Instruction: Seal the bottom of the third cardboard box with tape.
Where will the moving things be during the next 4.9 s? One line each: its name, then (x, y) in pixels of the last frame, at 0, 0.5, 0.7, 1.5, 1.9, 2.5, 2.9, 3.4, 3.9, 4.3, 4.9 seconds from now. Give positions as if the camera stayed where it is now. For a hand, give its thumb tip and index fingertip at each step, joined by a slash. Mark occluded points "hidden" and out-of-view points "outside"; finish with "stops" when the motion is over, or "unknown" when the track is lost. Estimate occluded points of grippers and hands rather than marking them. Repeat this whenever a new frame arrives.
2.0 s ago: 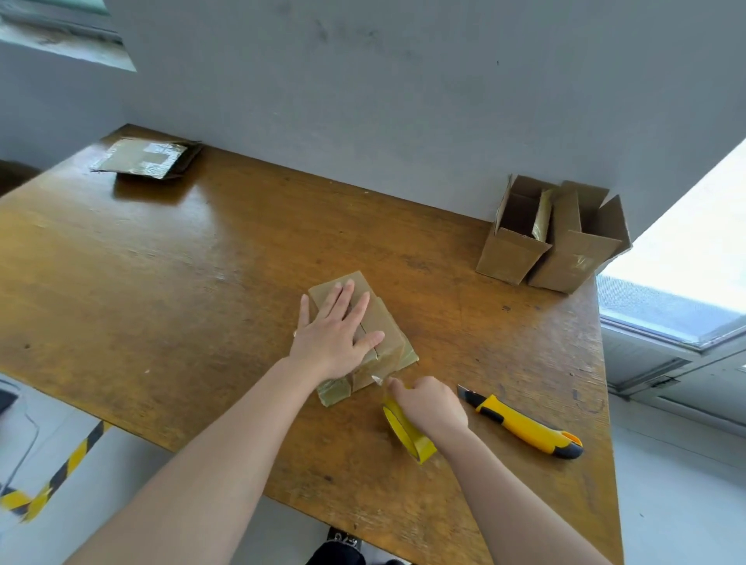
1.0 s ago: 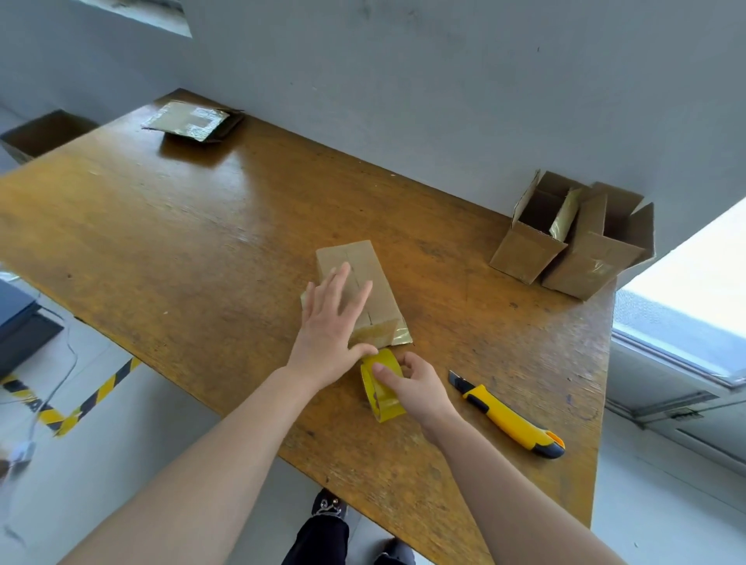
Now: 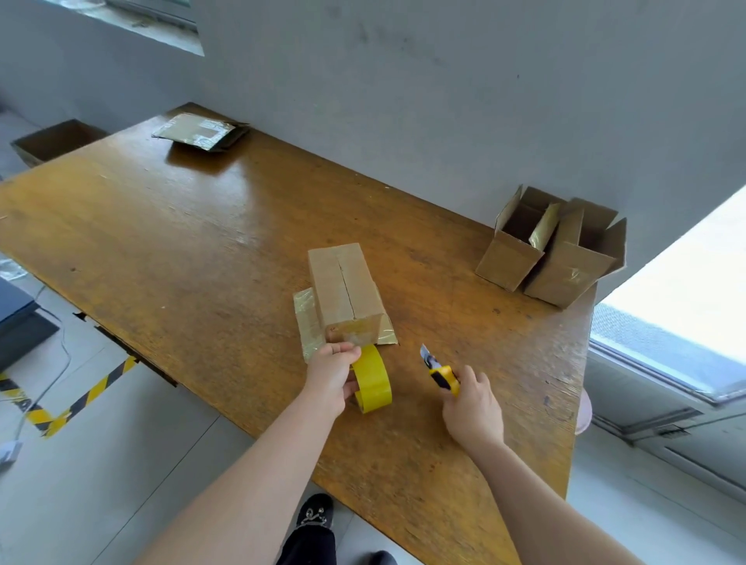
yellow tape roll: (371, 377) (373, 379) (374, 379) (364, 387) (363, 389) (356, 402) (362, 376) (354, 385) (339, 397) stops
yellow and black utility knife: (450, 383) (418, 346) (415, 339) (427, 368) (422, 386) stops
left hand: (361, 351)/(356, 346) (355, 355)/(356, 348) (355, 355)/(355, 349) (350, 353)/(353, 351) (346, 346)/(350, 351) (347, 341)/(348, 359) (359, 361)/(350, 361) (365, 390)/(343, 370) (345, 338)/(336, 290) (343, 345)/(336, 291) (328, 285)/(320, 291)
right hand: (443, 385)/(452, 374) (371, 336)/(394, 347) (365, 330)/(393, 340) (391, 361)/(406, 356) (349, 329)/(360, 279) (344, 338)/(348, 295) (345, 330)/(348, 285) (355, 335)/(348, 288) (355, 339)/(349, 293) (354, 344)/(352, 292) (368, 294)/(367, 271)

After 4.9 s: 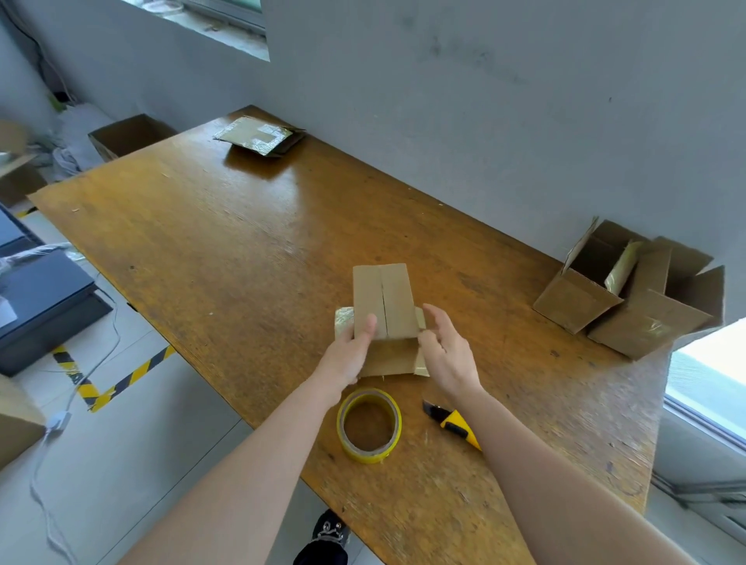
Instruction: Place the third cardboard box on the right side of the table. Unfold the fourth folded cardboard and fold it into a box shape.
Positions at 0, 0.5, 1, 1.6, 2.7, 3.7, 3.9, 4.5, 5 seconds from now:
small brown cardboard box: (385, 317) (414, 277) (443, 294) (499, 263) (530, 251) stops
left hand: (380, 315)/(368, 316) (381, 322)/(377, 269) (424, 297)/(409, 260) (473, 245)/(467, 241) (440, 253)/(447, 221) (130, 197)/(144, 188) (118, 181)/(130, 173) (168, 139)/(178, 134) (221, 136)/(223, 136)
right hand: (422, 330)/(420, 302) (452, 261)/(449, 274) (491, 264)/(489, 277) (531, 264)/(526, 268) (482, 277)/(507, 256) (211, 212)/(225, 191) (197, 191)/(210, 172) (224, 149)/(238, 137) (245, 144)/(267, 139)

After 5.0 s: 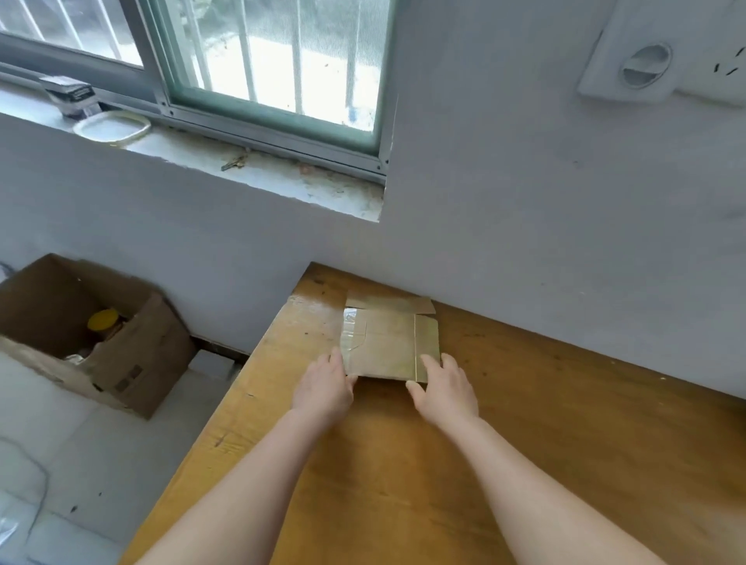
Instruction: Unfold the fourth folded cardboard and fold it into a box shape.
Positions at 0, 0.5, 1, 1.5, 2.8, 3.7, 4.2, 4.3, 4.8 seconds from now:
foldable brown cardboard box with label: (390, 339) (387, 354) (435, 394) (541, 523) outside outside outside outside outside
left hand: (354, 369)/(339, 356) (347, 374)/(345, 371) (388, 434)/(394, 429) outside/(475, 561) outside outside outside outside outside
right hand: (407, 377)/(424, 350) (409, 393)/(422, 360) (465, 446)/(501, 411) outside outside outside outside outside outside

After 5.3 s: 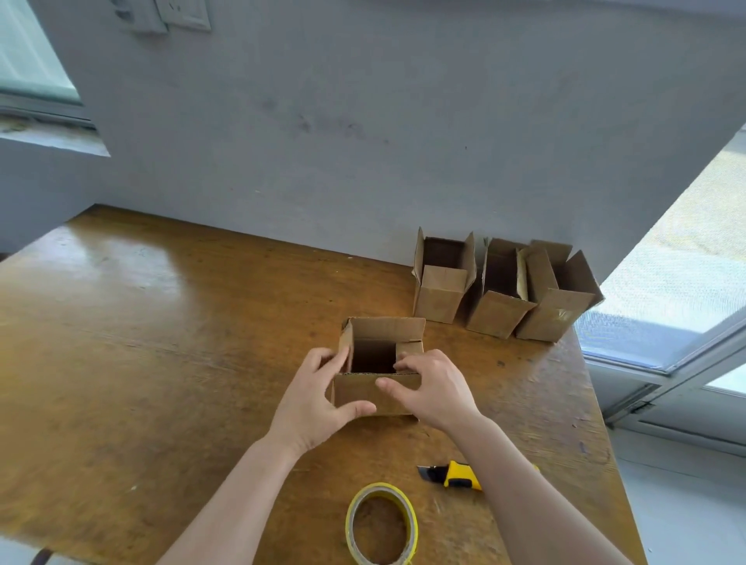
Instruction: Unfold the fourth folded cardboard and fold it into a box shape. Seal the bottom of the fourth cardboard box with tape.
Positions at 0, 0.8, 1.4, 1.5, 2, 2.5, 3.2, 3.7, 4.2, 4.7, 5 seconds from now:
foldable brown cardboard box with label: (380, 367) (375, 377) (380, 379) (380, 378) (381, 379) (378, 392) (372, 387) stops
yellow tape roll: (381, 527) (381, 527) (384, 519) (381, 501) (374, 478) (390, 356) (381, 350) (383, 348) (384, 348) (382, 327) (388, 301)
left hand: (377, 401)/(349, 345) (355, 366)/(357, 360) (353, 364)/(355, 357) (353, 363)/(355, 358) (354, 363)/(355, 357) (345, 364)/(359, 356) (348, 325)/(351, 340) (349, 326)/(353, 340) (344, 331)/(349, 344) (343, 325)/(350, 333) (357, 314)/(363, 323)
right hand: (378, 377)/(392, 360) (401, 367)/(396, 365) (393, 480)/(387, 463) (399, 467)/(402, 452) (382, 498)/(377, 489) (371, 334)/(369, 342) (356, 310)/(370, 335) (360, 310)/(376, 338) (366, 311)/(383, 337) (369, 311)/(386, 321) (368, 334)/(377, 333)

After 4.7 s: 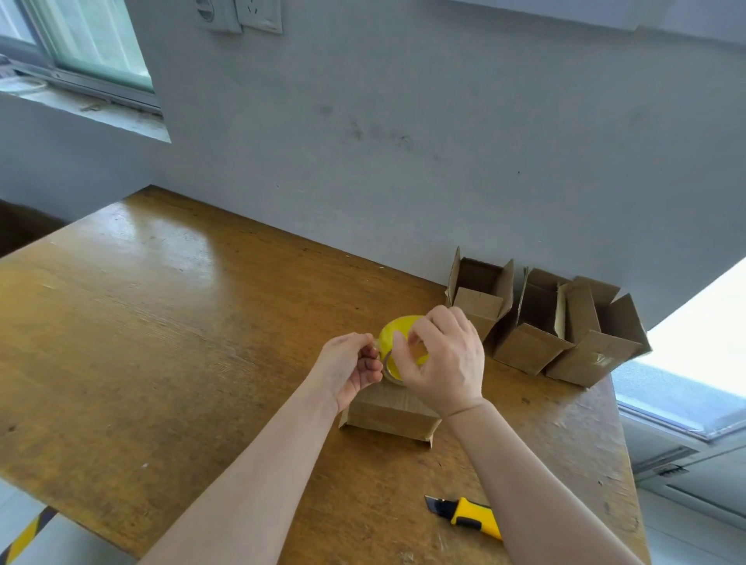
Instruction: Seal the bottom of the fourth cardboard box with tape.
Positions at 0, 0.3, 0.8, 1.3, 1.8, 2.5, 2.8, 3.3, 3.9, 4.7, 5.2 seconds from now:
foldable brown cardboard box with label: (390, 409) (390, 409) (396, 392) (396, 400) (396, 408) (389, 414) (400, 417) (394, 413) stops
yellow tape roll: (410, 347) (419, 321) (439, 338) (419, 352) (407, 371) (410, 374) (401, 386) (406, 381) (416, 382) stops
left hand: (369, 338)/(376, 347) (385, 329)/(391, 339) (394, 383)/(396, 370) (380, 392)/(385, 377) (383, 392)/(384, 380) (372, 371)/(373, 385) (365, 371)/(366, 384) (359, 364)/(363, 376) (347, 375)/(349, 384) (351, 379)/(351, 393) (364, 388)/(343, 360)
right hand: (400, 329)/(415, 342) (394, 352)/(403, 352) (428, 341)/(432, 337) (415, 355)/(421, 365) (400, 368)/(402, 376) (382, 390)/(402, 399) (378, 385)/(400, 391) (382, 359)/(401, 363) (387, 357)/(409, 368) (390, 358)/(400, 369) (388, 357)/(400, 370)

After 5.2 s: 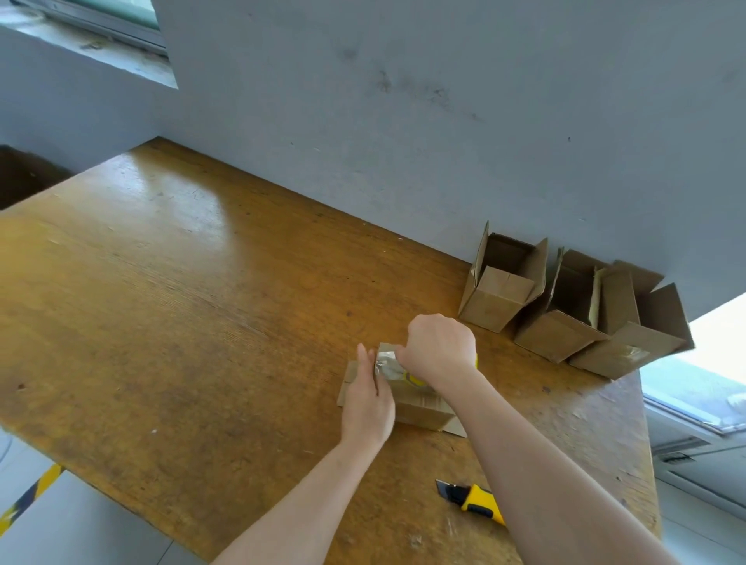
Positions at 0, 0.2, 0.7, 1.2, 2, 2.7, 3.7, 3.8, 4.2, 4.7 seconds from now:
foldable brown cardboard box with label: (410, 394) (405, 394) (415, 392) (417, 388) (418, 388) (415, 387) (377, 344) (376, 345) (373, 345) (370, 338)
yellow tape roll: (438, 367) (436, 367) (428, 368) (468, 374) (497, 402) (488, 411) (413, 418) (417, 426) (409, 420) (399, 409)
left hand: (379, 369)/(357, 337) (383, 365)/(360, 342) (378, 343)/(395, 348) (378, 342)/(388, 346) (378, 343)/(384, 343) (411, 362)/(378, 323) (377, 339)/(382, 314) (376, 339)/(383, 314) (381, 338)/(386, 312) (387, 363)/(382, 308)
right hand: (407, 338)/(419, 353) (404, 341)/(416, 354) (395, 334)/(419, 355) (438, 336)/(458, 362) (459, 356)/(480, 377) (456, 366)/(474, 374) (397, 385)/(400, 406) (393, 388)/(401, 411) (387, 379)/(392, 393) (368, 407)/(382, 408)

